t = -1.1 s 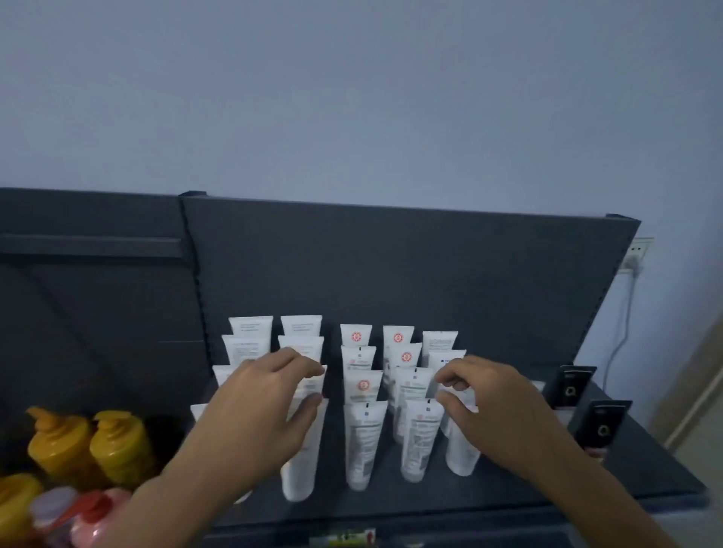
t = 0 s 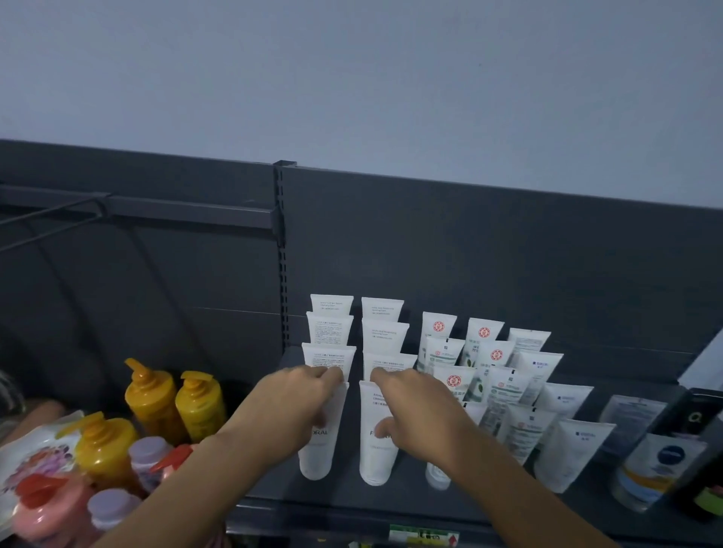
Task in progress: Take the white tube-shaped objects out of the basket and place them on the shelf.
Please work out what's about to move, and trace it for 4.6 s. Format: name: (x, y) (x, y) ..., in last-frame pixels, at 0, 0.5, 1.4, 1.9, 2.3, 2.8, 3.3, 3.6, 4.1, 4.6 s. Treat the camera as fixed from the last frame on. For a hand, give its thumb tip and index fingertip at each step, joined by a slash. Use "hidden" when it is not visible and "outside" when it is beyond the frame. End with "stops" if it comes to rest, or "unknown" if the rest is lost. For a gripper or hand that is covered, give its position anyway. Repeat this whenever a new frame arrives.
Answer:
Nivea tube with yellow and blue band: (655, 471) (655, 471) (655, 471) (655, 471) (655, 471) (655, 471) (655, 471) (655, 471) (655, 471) (672, 476)
left hand: (307, 412)/(331, 385) (352, 416)/(352, 362) (464, 414)/(461, 396) (503, 371)/(470, 372) (463, 381)/(458, 360) (457, 374)/(450, 359) (565, 363)/(553, 349) (588, 394)/(577, 375) (566, 386)/(569, 380) (630, 433)/(577, 416)
right hand: (381, 424)/(385, 396) (384, 426)/(390, 365) (513, 429)/(518, 410) (503, 403)/(506, 387) (504, 394)/(501, 372) (503, 397)/(507, 383) (633, 394)/(623, 374) (642, 432)/(648, 419) (631, 417)/(642, 408) (667, 453)/(670, 445)

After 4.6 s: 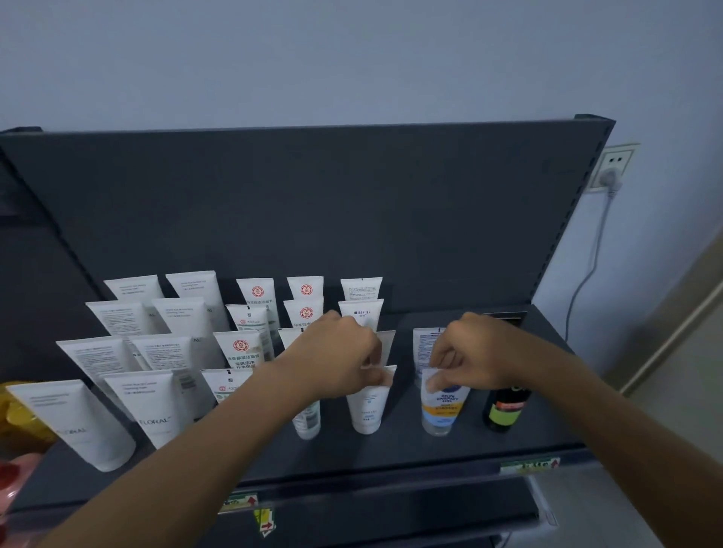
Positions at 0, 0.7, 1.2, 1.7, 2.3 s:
left hand: (395, 373)/(367, 362) (375, 375)/(370, 361) (370, 374)/(362, 363) (373, 368)/(364, 363) (387, 375)/(369, 354)
right hand: (426, 386)/(441, 376) (442, 382)/(458, 376) (454, 384)/(447, 351) (521, 402)/(520, 377) (492, 383)/(493, 350)

